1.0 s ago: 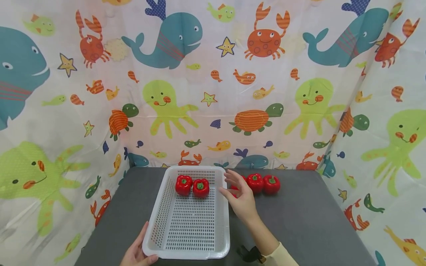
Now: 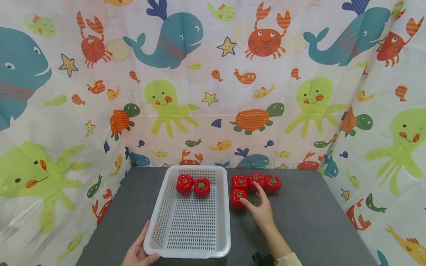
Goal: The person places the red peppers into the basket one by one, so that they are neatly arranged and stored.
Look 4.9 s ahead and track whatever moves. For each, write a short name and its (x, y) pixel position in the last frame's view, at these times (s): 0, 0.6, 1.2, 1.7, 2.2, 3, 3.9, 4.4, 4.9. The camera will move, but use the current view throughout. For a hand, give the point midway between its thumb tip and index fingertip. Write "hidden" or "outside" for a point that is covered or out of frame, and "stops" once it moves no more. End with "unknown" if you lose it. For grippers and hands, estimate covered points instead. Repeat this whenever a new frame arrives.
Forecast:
red bell pepper: (239, 199) (239, 199) (239, 198) (238, 198) (240, 198) (242, 193) (239, 186) (232, 181) (225, 180)
right hand: (249, 189) (245, 195) (243, 196) (241, 197) (243, 196) (246, 190) (243, 182) (236, 177) (228, 176)

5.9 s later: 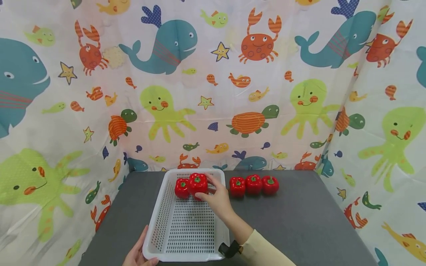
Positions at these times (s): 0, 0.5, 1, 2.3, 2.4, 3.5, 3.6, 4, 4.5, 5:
red bell pepper: (198, 184) (191, 184) (183, 188) (178, 200) (178, 200) (177, 204) stops
right hand: (203, 181) (196, 181) (187, 185) (182, 196) (182, 197) (184, 200) (184, 200) (186, 197) (192, 186) (199, 177)

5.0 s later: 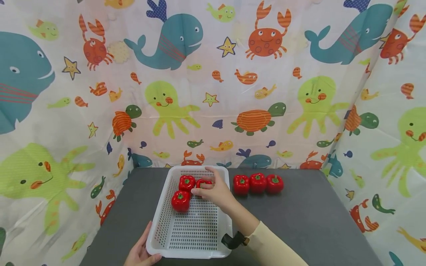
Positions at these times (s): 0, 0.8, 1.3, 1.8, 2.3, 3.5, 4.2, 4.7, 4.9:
right hand: (202, 176) (239, 166) (263, 163) (278, 164) (285, 169) (281, 182) stops

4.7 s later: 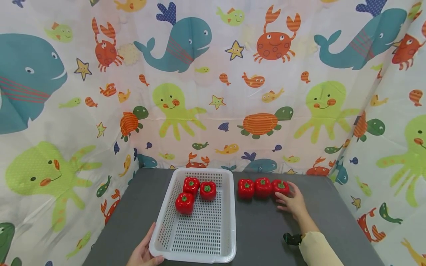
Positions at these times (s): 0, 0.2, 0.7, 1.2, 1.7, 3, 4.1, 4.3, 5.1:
red bell pepper: (281, 189) (281, 189) (284, 190) (287, 189) (288, 185) (279, 173) (256, 166) (251, 165) (226, 169)
right hand: (282, 185) (284, 186) (288, 187) (290, 185) (292, 181) (283, 169) (259, 163) (254, 161) (230, 166)

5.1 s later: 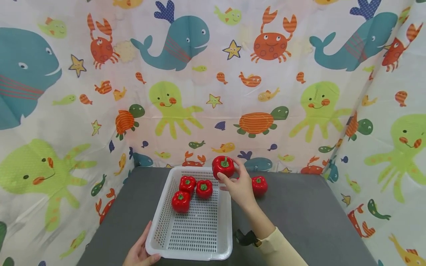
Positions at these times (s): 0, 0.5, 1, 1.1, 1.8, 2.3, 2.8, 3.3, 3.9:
red bell pepper: (223, 168) (212, 176) (205, 188) (204, 190) (196, 207) (196, 208) (197, 209) (199, 210) (202, 209)
right hand: (227, 165) (215, 173) (207, 184) (206, 185) (201, 199) (201, 201) (200, 202) (206, 207) (207, 211)

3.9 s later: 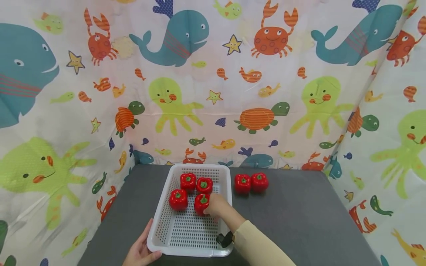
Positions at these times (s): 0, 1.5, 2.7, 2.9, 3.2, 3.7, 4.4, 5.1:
red bell pepper: (260, 182) (260, 182) (260, 182) (260, 182) (260, 182) (260, 182) (263, 180) (266, 173)
right hand: (207, 207) (219, 180) (267, 164) (268, 167) (265, 174) (262, 177) (266, 176) (270, 169)

